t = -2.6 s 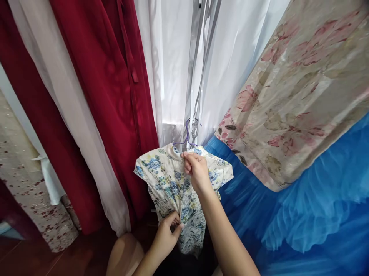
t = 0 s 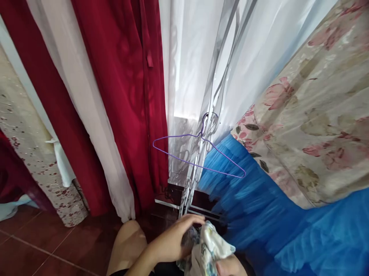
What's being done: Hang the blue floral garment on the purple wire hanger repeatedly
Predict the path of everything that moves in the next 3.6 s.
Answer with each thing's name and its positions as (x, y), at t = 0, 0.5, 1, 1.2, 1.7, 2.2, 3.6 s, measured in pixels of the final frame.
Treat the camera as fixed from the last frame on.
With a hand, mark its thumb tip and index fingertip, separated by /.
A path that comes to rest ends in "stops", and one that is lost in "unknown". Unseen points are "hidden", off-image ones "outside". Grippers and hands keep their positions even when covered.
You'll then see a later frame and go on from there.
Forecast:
blue floral garment: (206, 251) (203, 243) (174, 197) (171, 184) (177, 186) (180, 202) (194, 202)
left hand: (190, 248)/(197, 215) (169, 220)/(167, 217) unknown

